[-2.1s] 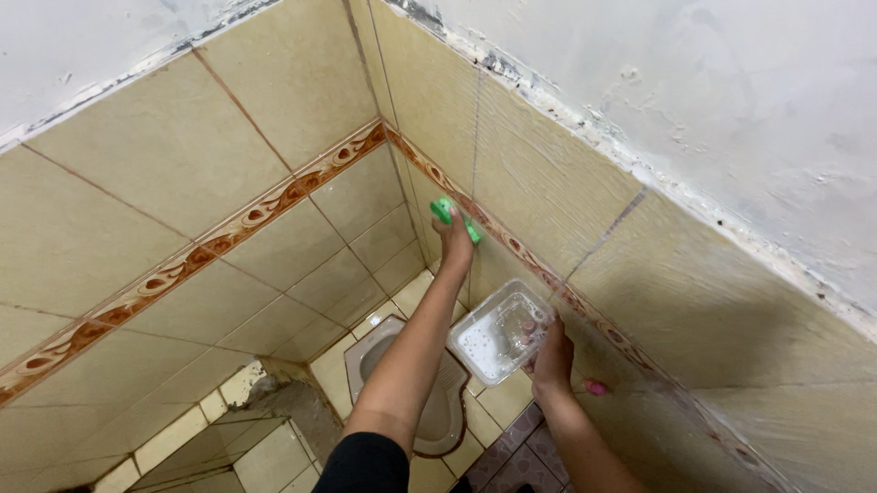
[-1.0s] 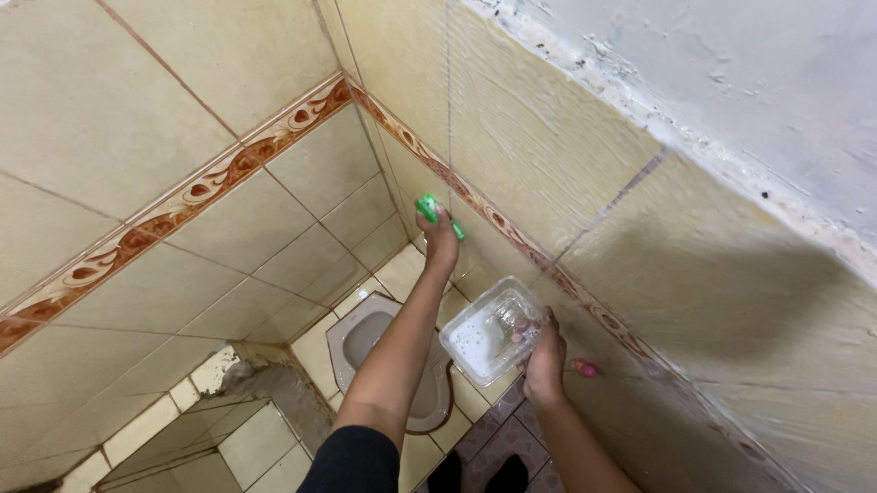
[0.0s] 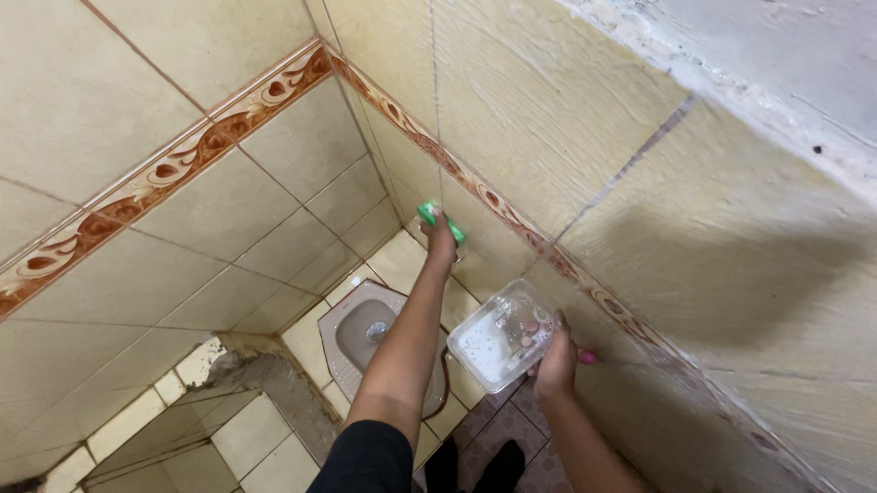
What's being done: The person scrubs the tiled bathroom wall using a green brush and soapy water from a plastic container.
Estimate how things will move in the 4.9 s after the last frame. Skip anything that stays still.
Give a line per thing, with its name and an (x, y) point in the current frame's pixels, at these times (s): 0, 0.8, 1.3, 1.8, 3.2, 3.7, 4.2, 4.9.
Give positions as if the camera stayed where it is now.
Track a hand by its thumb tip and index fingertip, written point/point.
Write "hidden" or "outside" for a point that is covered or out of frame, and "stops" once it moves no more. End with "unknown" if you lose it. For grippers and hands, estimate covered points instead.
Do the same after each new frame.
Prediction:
green scrub brush: (440, 222) (464, 227) (480, 244) (472, 252) (439, 216) (474, 243) (494, 269) (516, 286)
clear plastic container: (506, 336) (516, 352) (526, 365) (522, 359) (505, 345) (525, 359) (540, 374) (560, 381)
left hand: (438, 205)/(424, 212) (467, 219)/(441, 218) (485, 234)/(459, 229) (471, 237)/(455, 235) (438, 215)/(421, 206) (474, 240)/(452, 233) (494, 259)/(477, 251) (524, 287)/(493, 274)
right hand: (563, 315)/(532, 326) (575, 338)/(542, 342) (585, 355)/(554, 354) (580, 354)/(549, 353) (561, 345)/(530, 345) (584, 354)/(564, 341) (601, 366)/(581, 348) (624, 375)/(598, 354)

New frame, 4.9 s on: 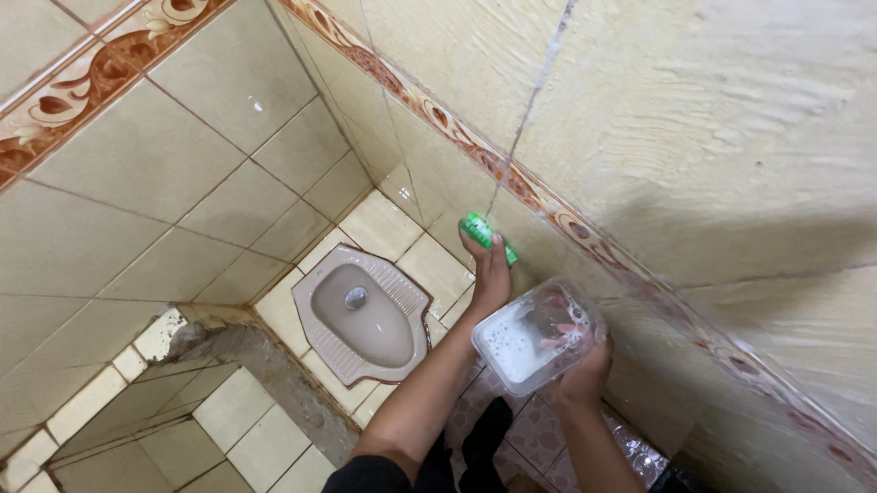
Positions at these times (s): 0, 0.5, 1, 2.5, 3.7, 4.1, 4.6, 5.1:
green scrub brush: (488, 238) (522, 211) (530, 140) (646, 151) (696, 153) (742, 126) (645, 111) (576, 182)
clear plastic container: (537, 337) (556, 344) (587, 335) (723, 359) (758, 385) (763, 391) (742, 386) (688, 383)
left hand: (496, 238)/(462, 228) (546, 226)/(491, 185) (573, 169)/(518, 105) (672, 171)/(586, 118) (734, 188)/(694, 114) (775, 172)/(776, 82) (701, 138)/(624, 69) (618, 197)/(561, 162)
right hand: (605, 326)/(578, 306) (630, 336)/(598, 321) (682, 317)/(642, 302) outside/(791, 331) outside/(812, 366) outside/(819, 368) outside/(796, 366) (822, 375)/(738, 363)

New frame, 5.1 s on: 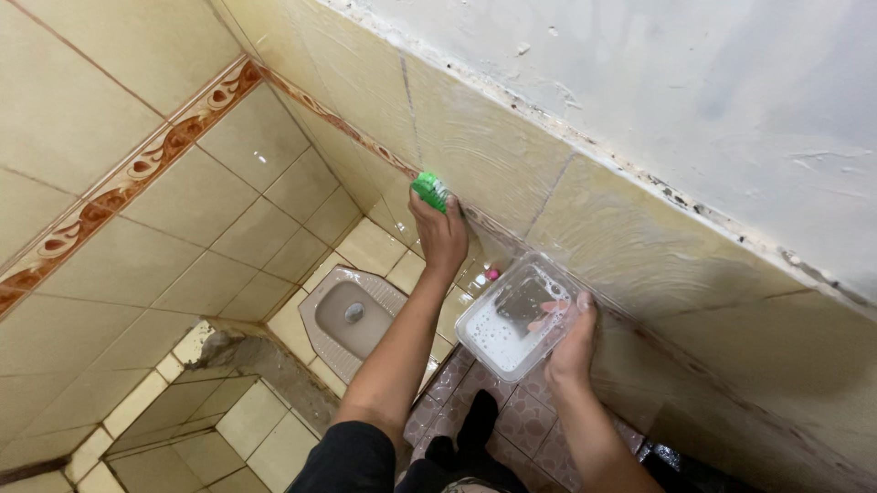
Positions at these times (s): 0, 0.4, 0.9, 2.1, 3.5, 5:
green scrub brush: (432, 193) (445, 213) (455, 233) (417, 222) (403, 172) (404, 70)
clear plastic container: (521, 316) (500, 319) (495, 318) (491, 322) (499, 321) (524, 292)
left hand: (459, 200)/(421, 182) (472, 219)/(442, 206) (472, 242)/(450, 225) (437, 225)/(415, 224) (424, 178)/(394, 170) (423, 66)/(380, 66)
right hand: (593, 299)/(557, 302) (564, 302)/(532, 305) (547, 294)/(518, 308) (540, 306)/(515, 317) (559, 296)/(532, 306) (598, 229)/(560, 257)

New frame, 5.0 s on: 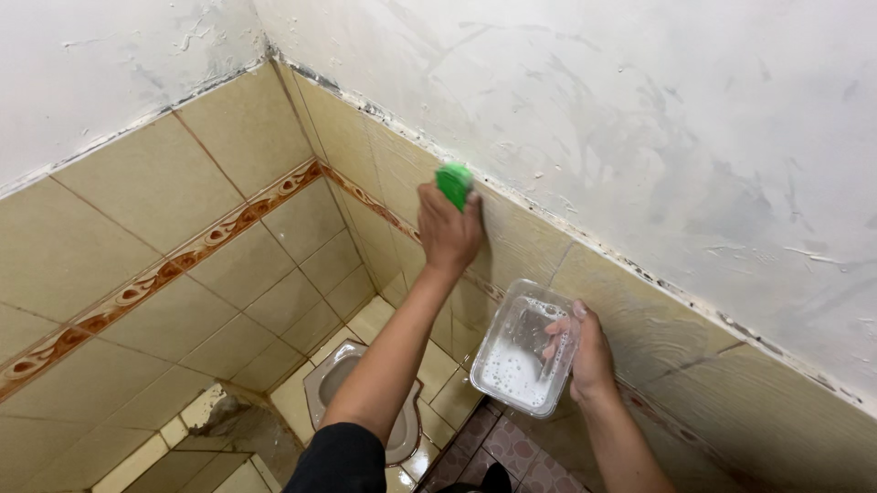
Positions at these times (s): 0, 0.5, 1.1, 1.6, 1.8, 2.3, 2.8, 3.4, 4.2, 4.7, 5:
green scrub brush: (455, 188) (536, 227) (545, 242) (501, 228) (497, 257) (474, 259) (435, 251) (430, 245) (390, 220) (377, 211) (397, 218)
clear plastic container: (526, 348) (552, 368) (578, 393) (575, 397) (568, 402) (562, 400) (529, 382) (497, 367) (460, 344) (448, 336) (438, 331)
left hand: (469, 188)/(439, 183) (555, 244)/(522, 220) (565, 250)/(536, 232) (522, 238)/(491, 228) (520, 262)/(490, 257) (494, 264)/(467, 258) (450, 252)/(430, 248) (445, 249)/(425, 248) (399, 218)/(389, 220) (379, 206)/(377, 217) (402, 220)/(388, 217)
right hand: (582, 304)/(554, 323) (612, 328)/(581, 348) (642, 356)/(607, 373) (637, 356)/(601, 377) (628, 360)/(595, 380) (623, 362)/(591, 379) (584, 342)/(554, 363) (547, 326)/(521, 349) (505, 300)/(484, 323) (490, 291)/(470, 316) (479, 284)/(460, 308)

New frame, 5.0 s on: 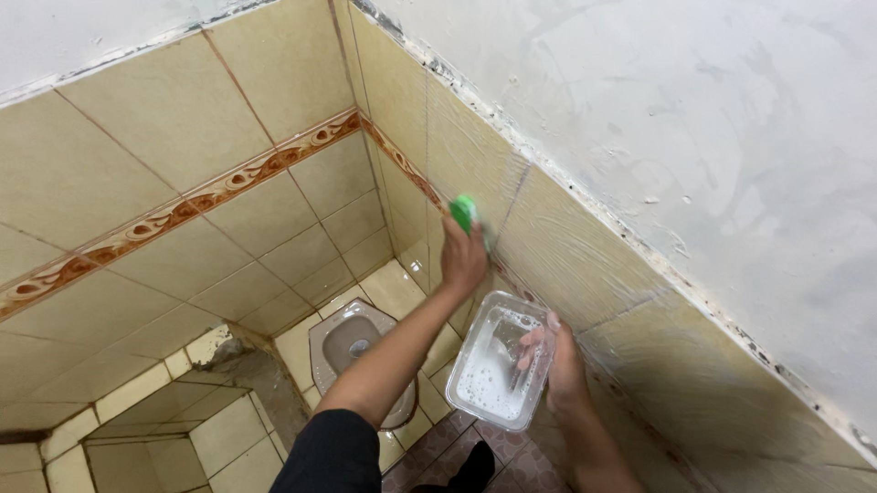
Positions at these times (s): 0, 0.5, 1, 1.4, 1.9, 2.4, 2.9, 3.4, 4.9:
green scrub brush: (465, 215) (449, 202) (452, 203) (416, 151) (418, 151) (414, 142) (415, 118) (431, 122) (536, 223)
clear plastic container: (502, 360) (490, 331) (484, 324) (484, 328) (484, 331) (486, 327) (482, 328) (487, 337) (505, 356)
left hand: (473, 221)/(452, 210) (461, 212)/(440, 201) (461, 211)/(443, 199) (432, 153)/(416, 155) (435, 154)/(418, 154) (430, 144)/(411, 143) (426, 113)/(408, 118) (449, 125)/(425, 124) (538, 230)/(508, 194)
right hand: (559, 317)/(529, 337) (547, 290)/(517, 315) (543, 286)/(509, 311) (544, 289)/(511, 312) (544, 287)/(510, 312) (544, 281)/(511, 310) (541, 279)/(509, 308) (545, 286)/(513, 310) (565, 303)/(529, 331)

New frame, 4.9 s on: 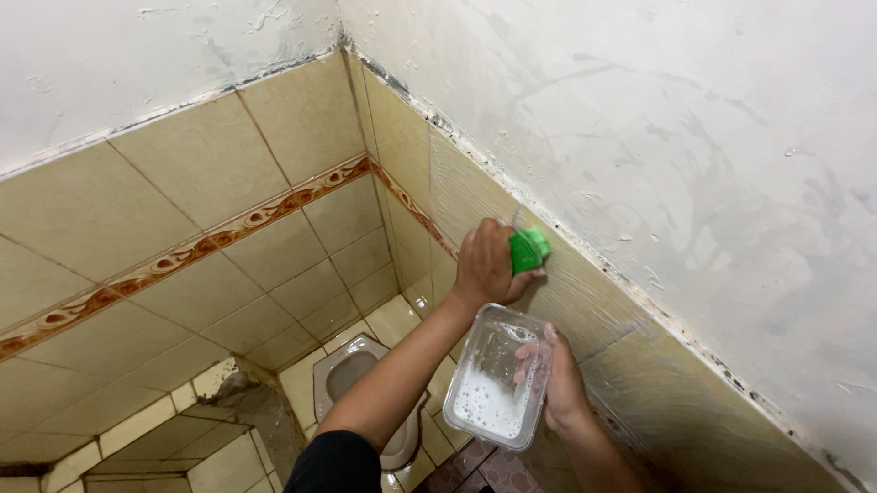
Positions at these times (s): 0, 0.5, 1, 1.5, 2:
green scrub brush: (528, 251) (552, 260) (540, 248) (503, 267) (518, 314)
clear plastic container: (500, 377) (516, 386) (527, 393) (523, 411) (522, 426)
left hand: (529, 257)/(502, 225) (559, 271)/(529, 234) (555, 256)/(524, 227) (523, 277)/(493, 254) (532, 327)/(504, 298)
right hand: (556, 327)/(523, 353) (574, 337)/(538, 362) (586, 343)/(548, 367) (585, 368)/(547, 388) (580, 400)/(543, 416)

